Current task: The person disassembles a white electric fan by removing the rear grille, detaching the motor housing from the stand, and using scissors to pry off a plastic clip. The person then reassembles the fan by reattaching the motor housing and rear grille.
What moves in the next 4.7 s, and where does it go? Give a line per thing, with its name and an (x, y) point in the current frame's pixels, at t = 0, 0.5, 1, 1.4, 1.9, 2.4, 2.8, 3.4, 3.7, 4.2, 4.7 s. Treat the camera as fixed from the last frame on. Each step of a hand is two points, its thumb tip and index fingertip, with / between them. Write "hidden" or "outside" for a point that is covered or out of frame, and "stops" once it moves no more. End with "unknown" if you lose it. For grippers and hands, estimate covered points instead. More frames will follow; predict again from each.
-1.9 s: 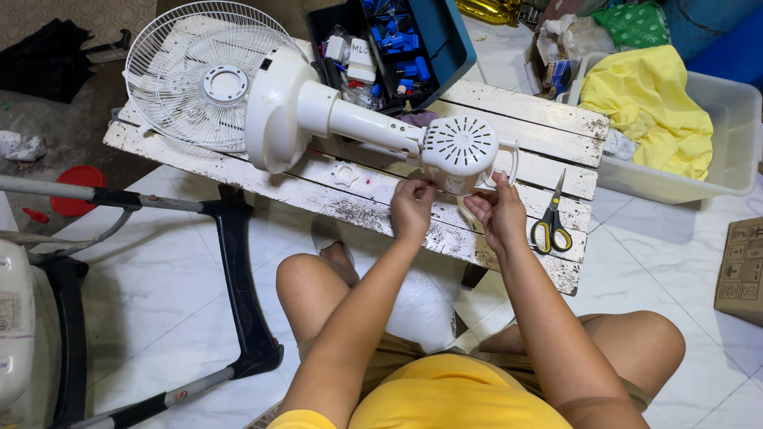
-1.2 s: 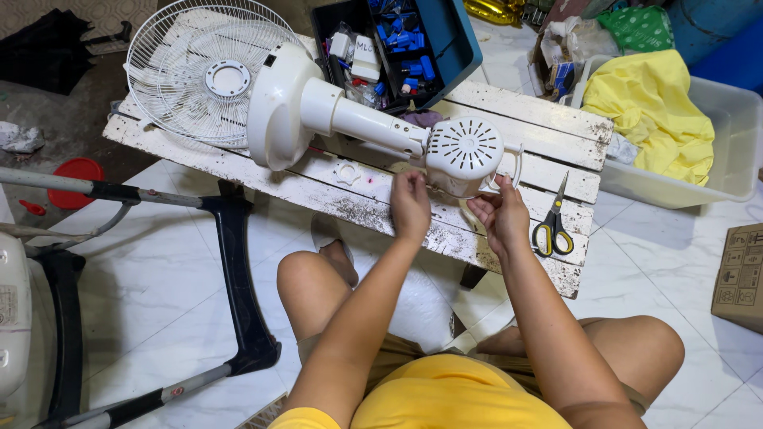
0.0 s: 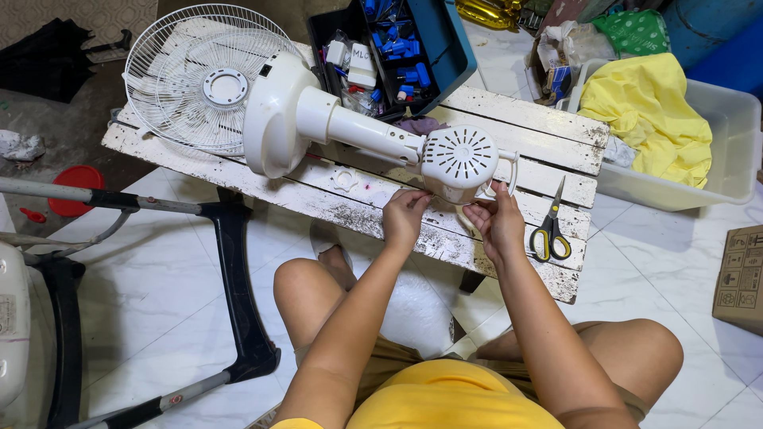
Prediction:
white electric fan body: (361, 130) (361, 131) (361, 130) (361, 130) (361, 129) (361, 128) (362, 129) (360, 129) (359, 130) (358, 133) (353, 163)
left hand: (428, 199)/(425, 195) (432, 198)/(432, 194) (432, 202)/(426, 197) (413, 196)/(410, 193) (425, 205)/(423, 199) (408, 212)/(406, 208) (403, 212)/(407, 206) (421, 221)/(419, 217) (417, 214)/(418, 214) (422, 197)/(422, 196) (360, 178)/(365, 174)
right hand: (504, 186)/(489, 183) (504, 186)/(489, 183) (504, 186)/(490, 184) (504, 185)/(490, 183) (505, 184)/(490, 183) (505, 185)/(490, 182) (505, 184)/(489, 182) (505, 184)/(489, 182) (503, 184)/(484, 185) (498, 188)/(480, 190) (483, 214)/(478, 200)

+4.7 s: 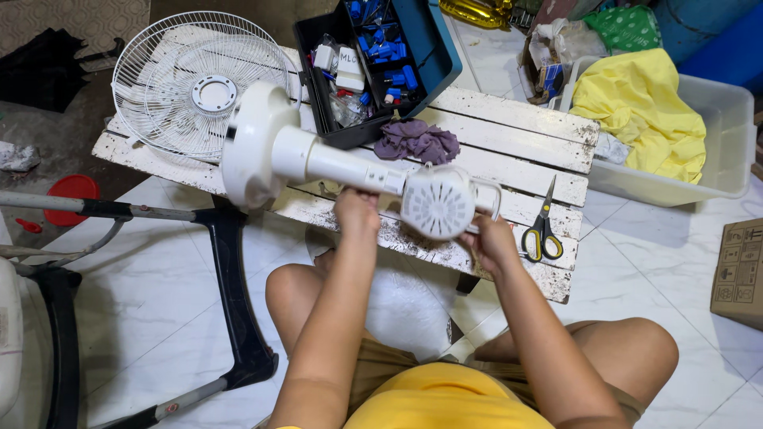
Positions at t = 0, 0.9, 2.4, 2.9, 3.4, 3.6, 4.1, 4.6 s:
white electric fan body: (343, 168) (340, 172) (345, 130) (347, 130) (349, 127) (350, 128) (351, 127) (347, 134)
left hand: (352, 183)/(357, 179) (349, 186)/(357, 178) (386, 180)/(391, 177) (342, 174)/(348, 169) (329, 175)/(333, 165) (358, 182)/(360, 175) (408, 197)/(406, 192) (402, 194)/(402, 190)
right hand: (474, 218)/(469, 203) (469, 220)/(462, 212) (489, 182)/(477, 188) (491, 177)/(479, 184) (494, 175)/(482, 182) (495, 174)/(478, 181) (495, 175)/(480, 181) (506, 172)/(483, 181)

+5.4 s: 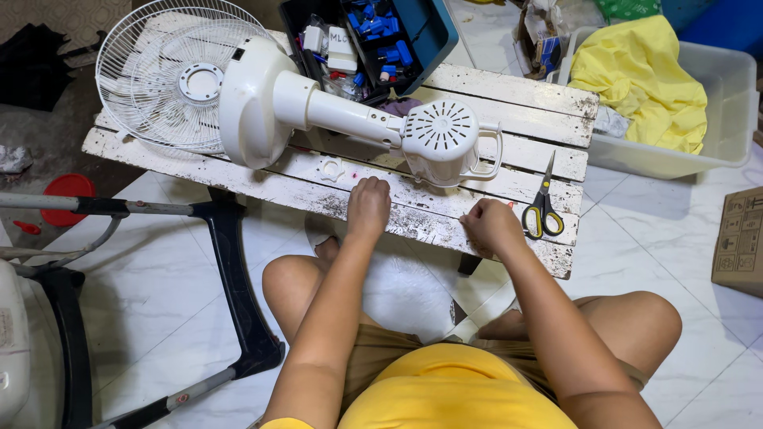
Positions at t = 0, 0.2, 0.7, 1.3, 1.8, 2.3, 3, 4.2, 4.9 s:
white electric fan body: (341, 116) (341, 116) (341, 116) (341, 116) (348, 111) (376, 74) (519, 88) (504, 85) (510, 83)
small metal screw: hidden hidden hidden hidden hidden hidden hidden (553, 183) (598, 89)
left hand: (386, 195)/(385, 193) (381, 195)/(384, 194) (374, 191)/(378, 184) (346, 162)/(343, 141) (361, 118)/(373, 98) (370, 87)/(393, 38) (521, 112)/(538, 33) (487, 70)/(488, 11) (530, 46)/outside
right hand: (463, 220)/(475, 223) (460, 217)/(470, 220) (454, 208)/(459, 212) (440, 204)/(447, 207) (446, 208)/(452, 211) (494, 184)/(491, 177) (578, 187)/(573, 180) (561, 181)/(554, 174) (610, 101)/(605, 90)

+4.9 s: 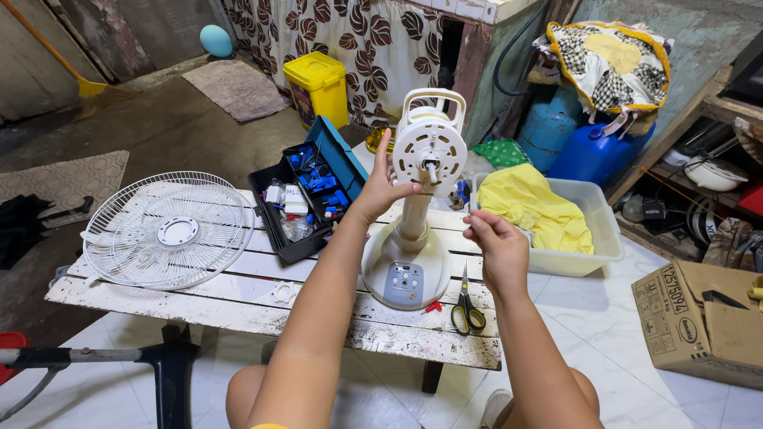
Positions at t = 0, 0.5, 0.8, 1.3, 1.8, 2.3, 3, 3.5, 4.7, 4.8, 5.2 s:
small metal screw: (469, 213) (452, 191) (455, 186) (451, 178) (453, 178) hidden hidden hidden hidden hidden hidden
left hand: (419, 190)/(386, 132) (425, 193)/(389, 136) (429, 194)/(392, 136) (433, 193)/(396, 137) (433, 195)/(397, 138) (388, 227)/(368, 188) (298, 299)/(297, 293) (326, 300)/(317, 299) (310, 296)/(307, 292) (312, 296)/(309, 292) (321, 297)/(321, 291)
right hand: (477, 221)/(474, 214) (455, 197)/(455, 189) (457, 190)/(458, 184) (453, 181)/(456, 178) (454, 180)/(457, 180) (449, 236)/(453, 234) (351, 298)/(355, 295) (360, 296)/(365, 297) (318, 318)/(328, 314) (322, 310)/(330, 311) (329, 320)/(331, 320)

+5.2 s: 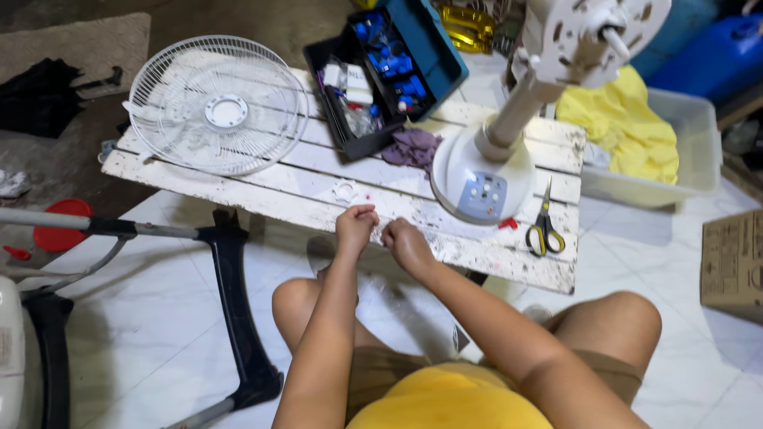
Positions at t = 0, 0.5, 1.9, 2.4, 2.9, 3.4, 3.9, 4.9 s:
white electric fan body: (520, 110) (520, 110) (520, 110) (520, 110) (521, 124) (530, 121) stops
small metal screw: hidden hidden (543, 175) (543, 175) (619, 86) (602, 22) (599, 28) hidden
left hand: (375, 213)/(375, 207) (371, 216)/(371, 209) (550, 74)/(546, 68) (545, 74)/(539, 69) (541, 79)/(510, 48) (546, 84)/(531, 22) stops
right hand: (387, 237)/(389, 238) (395, 238)/(402, 233) (554, 180)/(547, 174) (554, 181)/(548, 174) (622, 101)/(622, 90) (602, 42)/(607, 25) (602, 34)/(610, 21) (599, 35)/(609, 33)

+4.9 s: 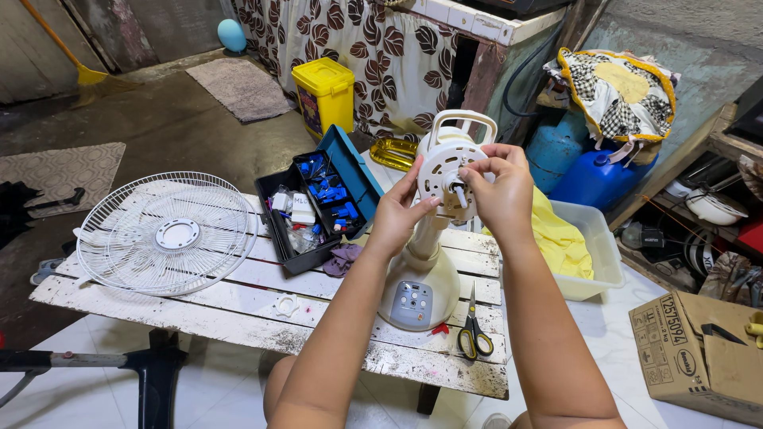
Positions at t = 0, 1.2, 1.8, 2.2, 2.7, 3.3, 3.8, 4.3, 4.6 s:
right hand: (463, 174)/(470, 172) (459, 174)/(468, 169) (476, 169)/(487, 161) (486, 168)/(487, 167) (485, 165)/(484, 163) (484, 167)/(484, 169) (483, 177)/(485, 175) (477, 185)/(486, 168) (477, 203)/(487, 182)

